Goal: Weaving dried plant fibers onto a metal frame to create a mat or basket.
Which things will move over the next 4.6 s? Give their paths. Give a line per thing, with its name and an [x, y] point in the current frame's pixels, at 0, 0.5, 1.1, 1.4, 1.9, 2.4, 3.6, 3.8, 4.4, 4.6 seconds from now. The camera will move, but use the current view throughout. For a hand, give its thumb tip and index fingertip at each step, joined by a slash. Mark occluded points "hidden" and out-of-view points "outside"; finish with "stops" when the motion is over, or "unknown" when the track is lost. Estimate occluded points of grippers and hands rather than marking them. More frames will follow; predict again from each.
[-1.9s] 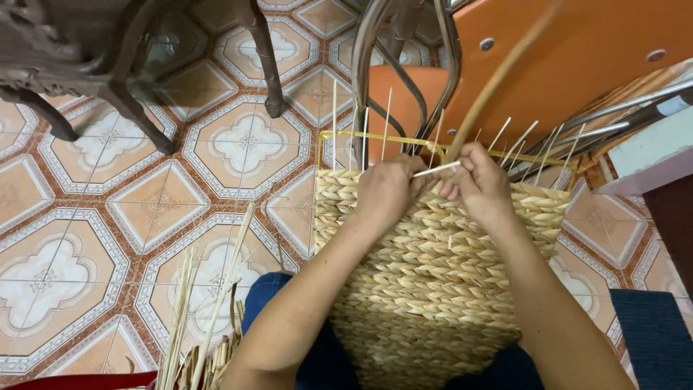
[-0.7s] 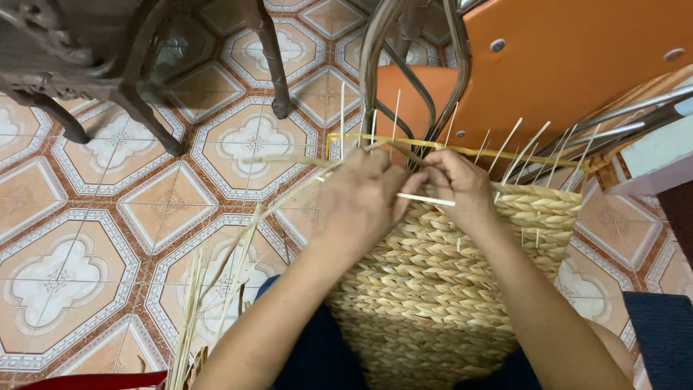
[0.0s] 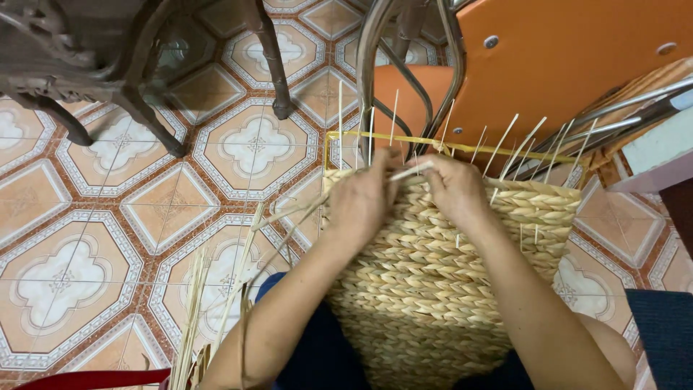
long brown fiber strand: [276, 249] [232, 238] [294, 227] [298, 231] [295, 254] hidden hidden hidden [257, 146] [279, 121]
short olive-tan fiber strand: [292, 209] [292, 204] [323, 203] [425, 80] [317, 149] [324, 169] [311, 157] [306, 160] [300, 152] [300, 152]
thin white stick: [409, 172] [403, 179] [406, 190] [426, 167] [407, 183] [389, 176] [417, 158] [412, 157] [421, 132] [424, 131]
left hand: [399, 176]/[395, 169] [381, 194]/[382, 174] [401, 176]/[393, 166] [398, 172]/[397, 158] [396, 180]/[393, 173] [384, 191]/[383, 192] [394, 182]/[396, 167] [383, 176]/[388, 165] [384, 173]/[382, 164] [394, 155]/[391, 156]
right hand: [428, 170]/[419, 159] [437, 160]/[434, 153] [417, 166]/[417, 160] [426, 164]/[425, 157] [412, 167]/[406, 159] [427, 175]/[423, 159] [424, 141]/[424, 141] [415, 162]/[413, 153] [398, 162]/[399, 158] [408, 159]/[408, 154]

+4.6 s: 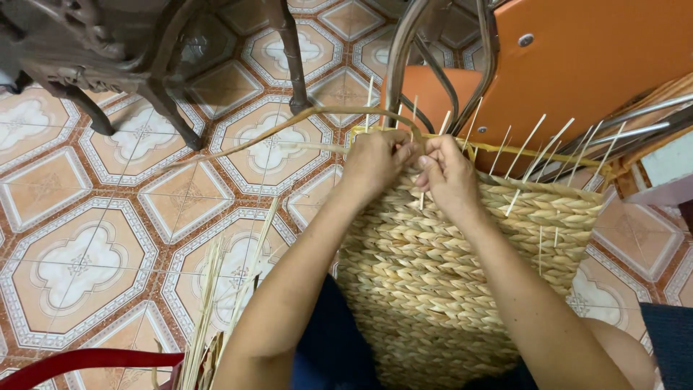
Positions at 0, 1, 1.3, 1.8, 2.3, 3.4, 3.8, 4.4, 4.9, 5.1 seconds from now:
woven fiber panel on metal frame: [457, 269] [459, 262] [444, 256] [444, 256] [444, 256] [444, 256] [444, 256] [444, 256] [444, 256] [451, 275]
long brown fiber strand: [303, 114] [339, 171] [312, 185] [312, 185] [312, 185] [312, 185] [312, 185] [312, 185] [312, 185] [303, 182]
short olive-tan fiber strand: [319, 146] [366, 185] [345, 189] [345, 189] [345, 189] [345, 189] [345, 189] [345, 189] [345, 189] hidden
long pale yellow fiber strand: hidden hidden hidden hidden hidden hidden hidden [192, 364] [183, 213] [258, 192]
thin white stick: [442, 130] [440, 139] [425, 155] stops
left hand: [412, 152]/[409, 154] [335, 177]/[327, 174] [265, 204]/[259, 191] [234, 296]/[230, 293] [243, 317]/[233, 317] [238, 337]/[237, 335] [246, 346]/[248, 341] [173, 299]/[183, 295] [317, 173]/[324, 151] [394, 177]/[397, 159]
right hand: [424, 158]/[425, 153] [419, 161]/[420, 151] [486, 275]/[470, 272] [419, 309]/[404, 311] [453, 224]/[441, 212] [453, 218]/[445, 211] [459, 202]/[452, 201] [452, 214]/[444, 205] [447, 192]/[440, 176] [415, 166]/[413, 149]

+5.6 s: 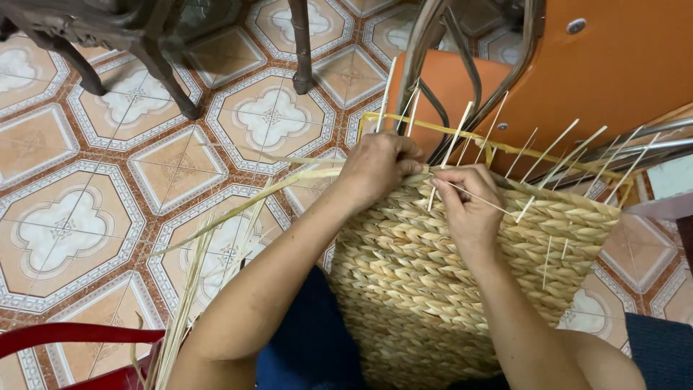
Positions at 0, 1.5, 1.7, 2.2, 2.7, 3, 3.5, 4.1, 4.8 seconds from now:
long brown fiber strand: [303, 160] [292, 173] [288, 172] [286, 175] [248, 208] [284, 206] [334, 203] hidden hidden
short olive-tan fiber strand: hidden [446, 87] [370, 134] [327, 150] [304, 139] [321, 127] hidden hidden [381, 103]
long pale yellow fiber strand: [265, 192] [262, 232] [264, 241] [264, 223] [252, 87] [321, 31] [264, 195] [267, 129] hidden
left hand: [419, 167]/[415, 156] [415, 154]/[407, 152] [408, 168]/[404, 157] [377, 175]/[383, 155] [384, 150]/[376, 140] [401, 146]/[396, 141] [355, 158]/[335, 155] [372, 165]/[367, 142] [385, 164]/[383, 157]
right hand: [435, 178]/[442, 177] [426, 153]/[425, 146] [414, 150]/[410, 144] [419, 151]/[416, 144] [396, 150]/[398, 143] [412, 146]/[413, 141] [395, 153]/[396, 145] [378, 163]/[378, 145] [393, 142]/[393, 135]

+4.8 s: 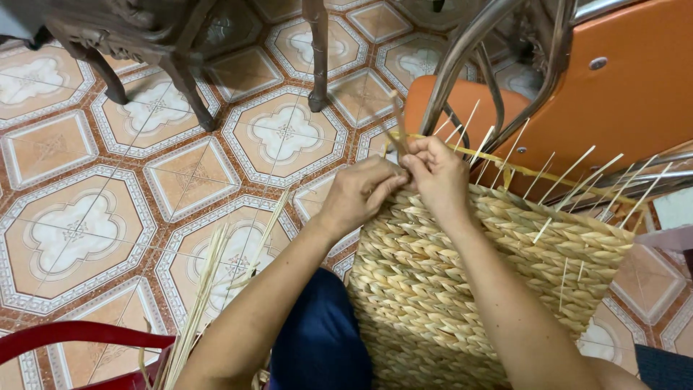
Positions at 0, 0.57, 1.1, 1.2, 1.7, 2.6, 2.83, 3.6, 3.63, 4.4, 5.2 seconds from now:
woven fiber panel on metal frame: [471, 287] [472, 289] [473, 288] [477, 283] [473, 281] [468, 286] [477, 287] [472, 281] [473, 281] [471, 280] [477, 274]
long brown fiber strand: hidden hidden [352, 176] [355, 172] [353, 185] [350, 200] [350, 200] [350, 200] [350, 200] [363, 183] [289, 140]
short olive-tan fiber strand: [400, 121] hidden hidden hidden [375, 162] [345, 176] [351, 168] [351, 168] [351, 168] [351, 168] [351, 148]
long pale yellow fiber strand: hidden hidden [232, 158] [228, 98] [361, 97] [495, 164] [476, 162] [295, 115] [294, 112] [300, 135] [330, 62]
left hand: [401, 179]/[400, 172] [390, 186]/[379, 152] [369, 164]/[359, 147] [383, 153]/[364, 140] [364, 150]/[375, 145] [348, 141]/[360, 136] [357, 133]/[361, 144] [257, 120]/[271, 122] [257, 116]/[272, 122] [396, 215]/[377, 218] [372, 154]/[372, 157]
right hand: [408, 158]/[408, 151] [402, 155]/[403, 149] [378, 172]/[378, 162] [384, 160]/[383, 154] [393, 165]/[392, 143] [407, 194]/[401, 175] [420, 203]/[411, 193] [423, 200]/[413, 194] [421, 198]/[412, 192] [366, 152]/[375, 148] [369, 132]/[377, 130]

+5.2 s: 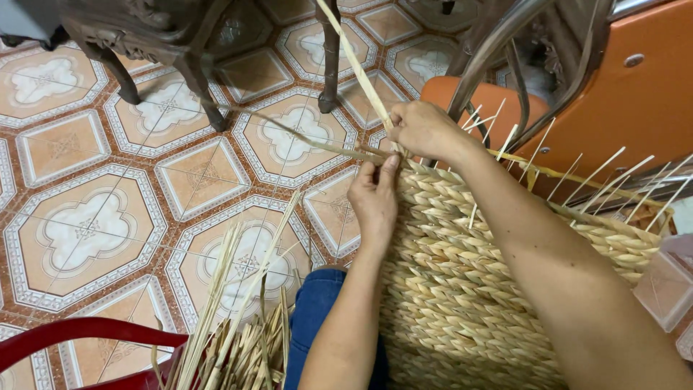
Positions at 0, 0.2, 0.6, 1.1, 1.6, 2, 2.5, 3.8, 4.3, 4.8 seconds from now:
woven fiber panel on metal frame: [498, 282] [499, 282] [506, 286] [499, 278] [497, 282] [504, 280] [502, 280] [515, 284] stops
long pale yellow fiber strand: [355, 65] [358, 64] [316, 84] [358, 90] [356, 89] [313, 94] hidden [448, 245] [448, 245] hidden
thick tan fiber strand: hidden hidden hidden hidden hidden hidden [208, 170] [637, 127] [497, 187] [580, 225]
left hand: [395, 158]/[394, 161] [385, 157]/[391, 162] [409, 159]/[415, 157] [412, 158]/[417, 159] [416, 158]/[419, 158] [408, 155]/[419, 154] [400, 158]/[403, 144] [433, 149]/[435, 144] [435, 147]/[442, 147] [438, 155]/[445, 157]
right hand: [391, 136]/[399, 134] [391, 134]/[396, 133] [416, 140]/[413, 137] [451, 158]/[438, 141] [432, 150]/[433, 146] [416, 149]/[430, 141] [424, 175]/[428, 169] [486, 170]/[494, 132] [507, 207]/[524, 215] [449, 165]/[446, 160]

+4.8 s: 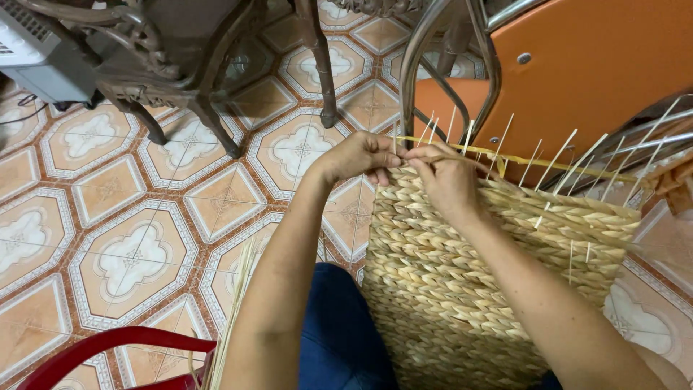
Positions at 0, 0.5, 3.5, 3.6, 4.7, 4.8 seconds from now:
woven fiber panel on metal frame: [487, 271] [490, 276] [442, 268] [436, 273] [478, 286] [479, 288]
thick tan fiber strand: [541, 206] [539, 168] hidden hidden hidden hidden
tan fiber strand: hidden hidden [223, 369] [215, 350] [497, 258] [499, 261]
left hand: [399, 159]/[407, 159] [407, 155]/[410, 155] [231, 322]/[234, 322] [225, 299]/[229, 297] [399, 175]/[397, 166] [400, 175]/[398, 167]
right hand: [410, 166]/[406, 161] [421, 158]/[421, 154] [438, 162]/[437, 167] [414, 176]/[418, 177] unknown

